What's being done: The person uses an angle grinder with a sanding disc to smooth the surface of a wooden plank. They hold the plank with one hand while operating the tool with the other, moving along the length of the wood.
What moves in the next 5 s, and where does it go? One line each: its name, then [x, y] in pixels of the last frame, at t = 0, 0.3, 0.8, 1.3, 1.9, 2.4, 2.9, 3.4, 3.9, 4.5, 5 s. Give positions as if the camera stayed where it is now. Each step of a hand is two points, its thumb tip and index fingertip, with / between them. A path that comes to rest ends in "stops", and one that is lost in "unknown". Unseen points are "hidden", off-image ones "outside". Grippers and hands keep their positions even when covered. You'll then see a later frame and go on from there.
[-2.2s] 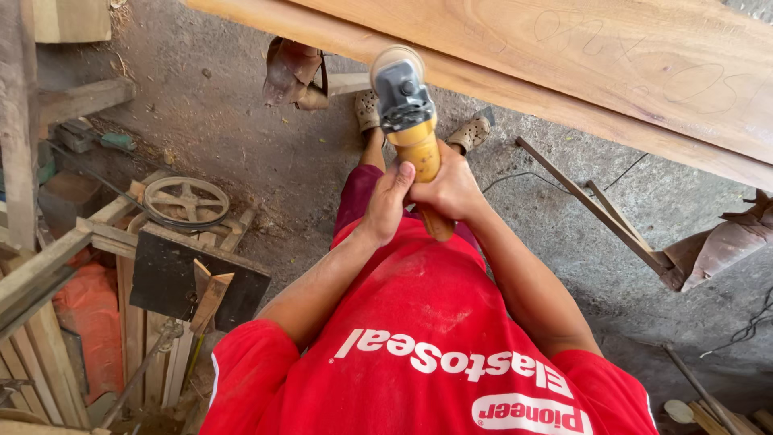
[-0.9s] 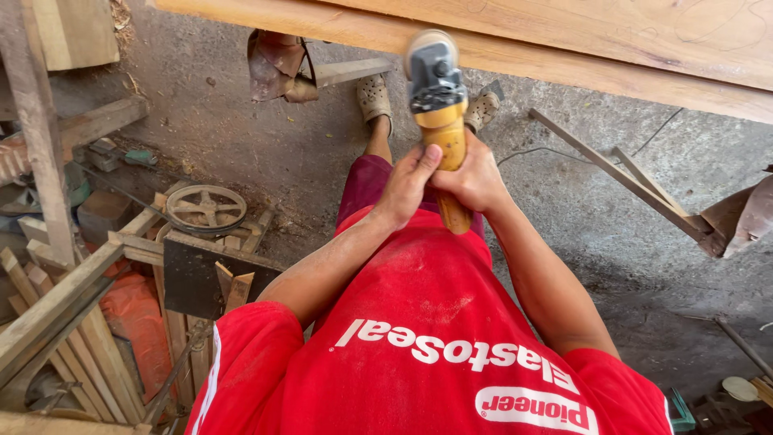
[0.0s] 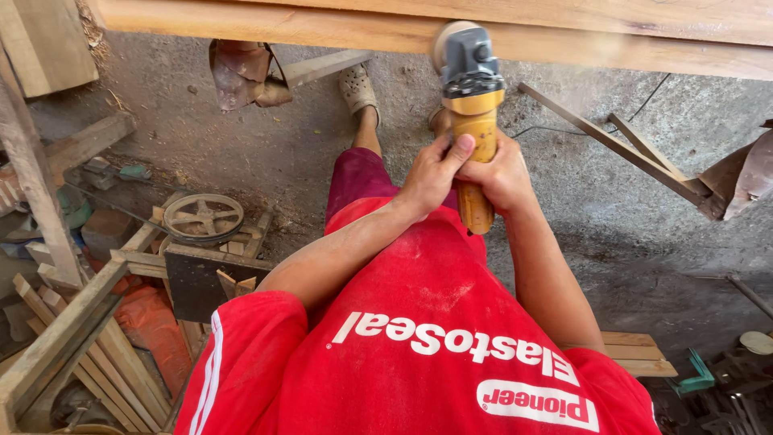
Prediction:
yellow angle grinder with sanding disc: [473, 120] [444, 129] [428, 140] [312, 122] [276, 117] [454, 128] [527, 125] [461, 126] [525, 127] [484, 121] [561, 135]
left hand: [465, 137]/[479, 134] [437, 147]/[452, 139] [417, 158]/[435, 146] [306, 147]/[339, 137] [269, 140]/[305, 133] [444, 141]/[461, 140] [521, 135]/[528, 136] [453, 144]/[464, 144] [517, 142]/[518, 139] [476, 136]/[484, 138] [555, 144]/[548, 144]
right hand: [456, 164]/[461, 140] [429, 173]/[433, 145] [404, 179]/[410, 154] [319, 168]/[332, 135] [282, 165]/[294, 134] [440, 164]/[449, 141] [509, 157]/[511, 139] [451, 168]/[461, 137] [505, 159]/[509, 140] [472, 159]/[483, 136] [540, 163]/[545, 143]

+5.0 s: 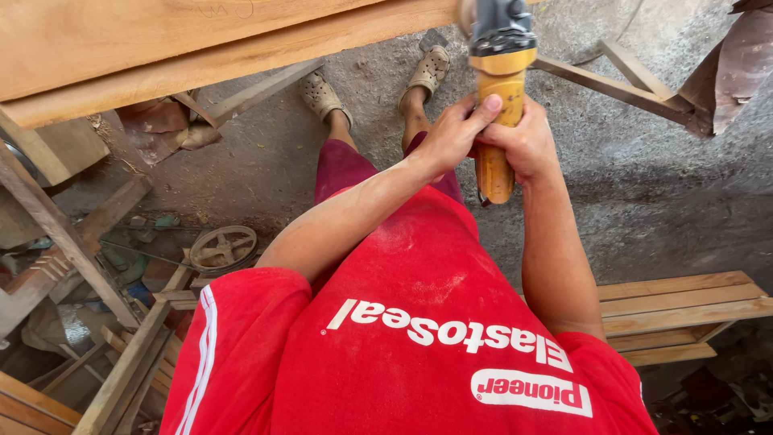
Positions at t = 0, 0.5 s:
yellow angle grinder with sanding disc: [500, 85] [402, 102]
left hand: [492, 98]/[500, 97] [400, 126]/[419, 117]
right hand: [479, 125]/[484, 99] [401, 150]/[412, 114]

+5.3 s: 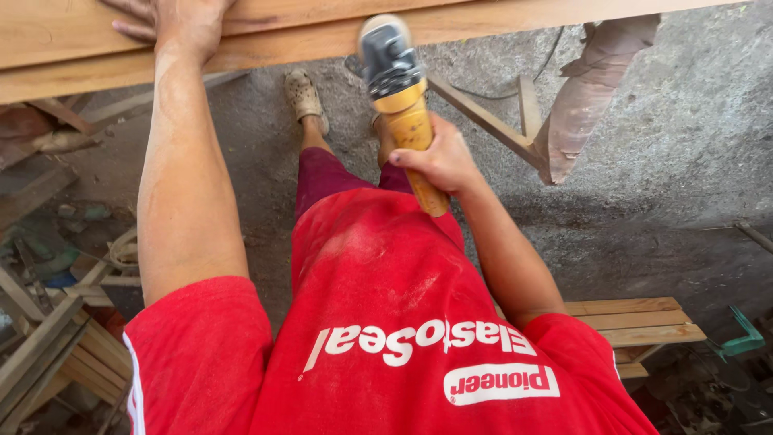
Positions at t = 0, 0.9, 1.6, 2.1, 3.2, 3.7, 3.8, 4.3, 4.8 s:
yellow angle grinder with sanding disc: [405, 112] [555, 81] [513, 90] [637, 80] [599, 122] [616, 150] [632, 164] [621, 191] [642, 208]
long stacked wooden planks: [254, 24] [254, 24] [254, 24] [254, 24] [254, 24] hidden hidden hidden outside
left hand: outside outside outside [208, 3]/outside [492, 216]/[533, 201] [457, 66]/[461, 54] outside outside [322, 27]/[320, 7]
right hand: [394, 158]/[405, 125] [528, 120]/[532, 100] [492, 130]/[497, 109] [610, 105]/[604, 91] [577, 150]/[564, 126] [584, 173]/[583, 150] [601, 185]/[603, 166] [595, 216]/[594, 199] [608, 227]/[610, 196]

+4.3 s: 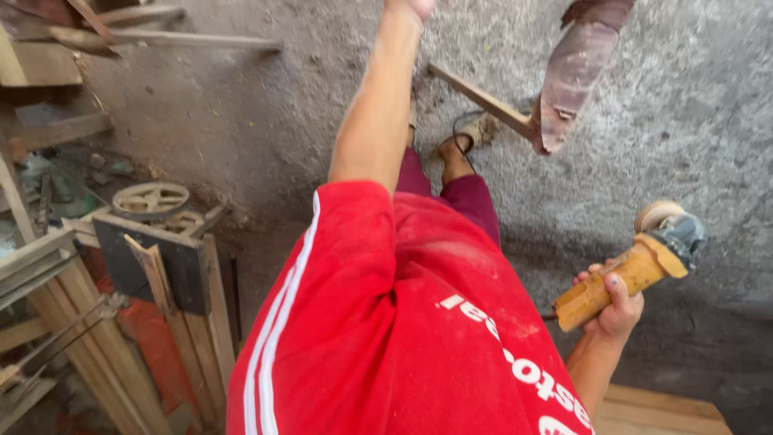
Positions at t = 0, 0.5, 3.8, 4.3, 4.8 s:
yellow angle grinder with sanding disc: [636, 266] [657, 283] [549, 175] [581, 182] [595, 188]
long stacked wooden planks: hidden [359, 30] [420, 34] stops
left hand: outside [394, 83]/[395, 69] unknown
right hand: [611, 286]/[611, 271] [625, 296]/[627, 269] [528, 198]/[535, 183] [562, 202]/[565, 189] [577, 203]/[578, 192]

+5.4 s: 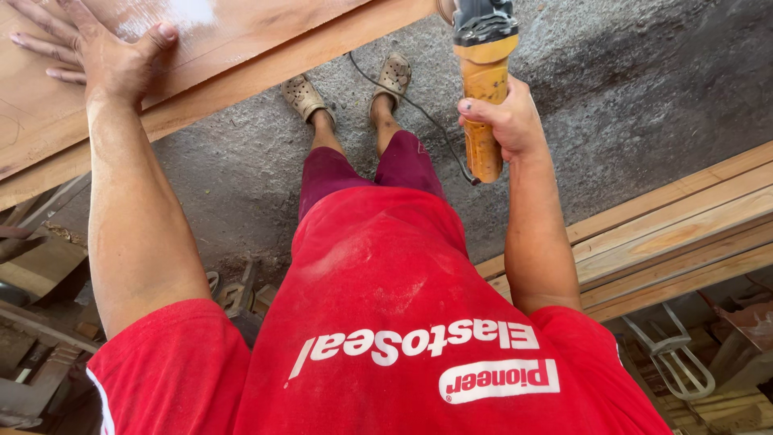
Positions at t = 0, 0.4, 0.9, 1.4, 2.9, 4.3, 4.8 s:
yellow angle grinder with sanding disc: [484, 73] [443, 88] [469, 87] [498, 73] [457, 100] [394, 91] [369, 111]
left hand: [173, 49]/outside [172, 49]/outside [172, 52]/outside [172, 51]/outside [168, 46]/outside outside outside
right hand: [462, 106]/[465, 88] [434, 127]/[437, 99] [462, 123]/[464, 97] [488, 110]/[490, 84] [450, 133]/[454, 106] [388, 136]/[390, 113] [366, 155]/[368, 132]

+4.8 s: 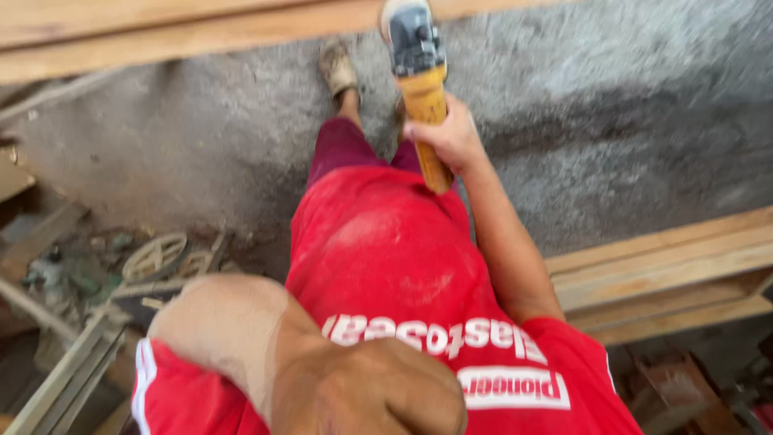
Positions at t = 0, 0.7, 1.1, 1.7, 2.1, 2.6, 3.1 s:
yellow angle grinder with sanding disc: [422, 89] [434, 93] [547, 82] [573, 89] [519, 95] [599, 91] [572, 97]
right hand: [407, 132]/[412, 110] [425, 132]/[434, 106] [514, 110]/[515, 99] [546, 112]/[547, 101] [509, 127]/[513, 103] [576, 114]/[573, 101] [559, 121]/[561, 103]

